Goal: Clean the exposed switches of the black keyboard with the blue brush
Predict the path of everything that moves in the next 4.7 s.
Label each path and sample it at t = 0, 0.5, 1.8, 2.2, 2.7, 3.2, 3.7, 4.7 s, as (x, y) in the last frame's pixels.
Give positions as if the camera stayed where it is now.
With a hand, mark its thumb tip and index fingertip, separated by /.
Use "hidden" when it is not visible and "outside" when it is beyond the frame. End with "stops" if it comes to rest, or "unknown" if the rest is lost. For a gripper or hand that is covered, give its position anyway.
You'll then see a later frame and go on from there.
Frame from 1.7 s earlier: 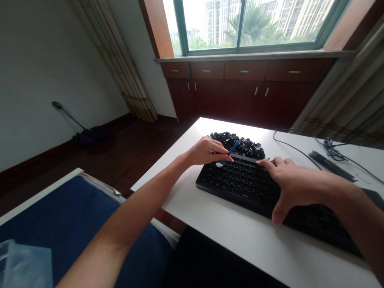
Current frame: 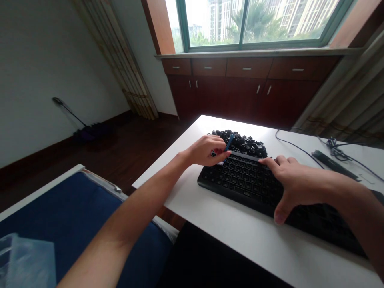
small blue brush with white bristles: (227, 149) (225, 149) (216, 149) (215, 148) (219, 155) (218, 151) (219, 152) (213, 153)
left hand: (230, 156)/(217, 159) (227, 152)/(213, 156) (220, 153)/(208, 158) (219, 154)/(206, 158) (222, 159)/(209, 162) (221, 154)/(214, 161) (222, 158)/(212, 161) (218, 155)/(205, 160)

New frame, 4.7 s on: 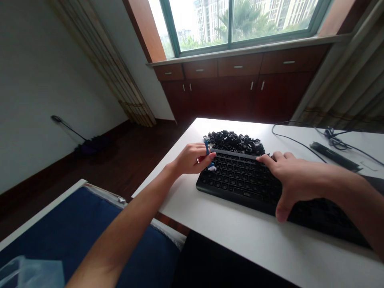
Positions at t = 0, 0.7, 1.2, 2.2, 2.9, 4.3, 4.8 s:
left hand: (214, 157)/(202, 164) (209, 153)/(197, 161) (215, 158)/(202, 164) (216, 159)/(205, 165) (214, 162)/(206, 167) (215, 160)/(203, 167) (218, 161)/(213, 165)

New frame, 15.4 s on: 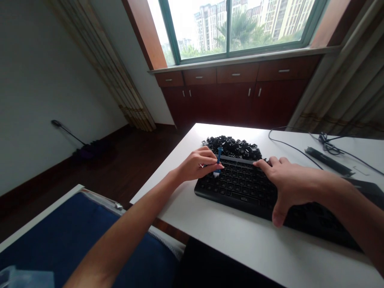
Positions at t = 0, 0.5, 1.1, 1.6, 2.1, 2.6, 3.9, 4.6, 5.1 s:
left hand: (220, 169)/(221, 170) (220, 169)/(222, 147) (217, 163)/(220, 142) (224, 153)/(225, 146) (223, 152)/(223, 143) (232, 161)/(231, 150) (227, 155)/(230, 156) (228, 158)/(223, 164) (228, 155)/(225, 163)

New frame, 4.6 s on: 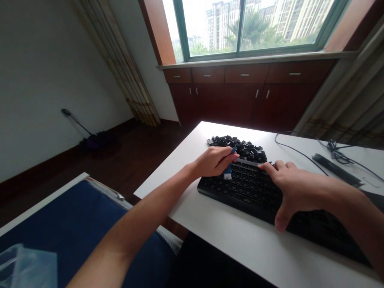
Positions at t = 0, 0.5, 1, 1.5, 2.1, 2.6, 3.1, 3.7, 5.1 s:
left hand: (235, 157)/(229, 163) (235, 155)/(231, 163) (235, 156)/(232, 162) (238, 158)/(236, 165) (240, 161)/(235, 168) (240, 162)/(238, 168) (238, 162)/(235, 168) (240, 161)/(240, 167) (237, 156)/(235, 164)

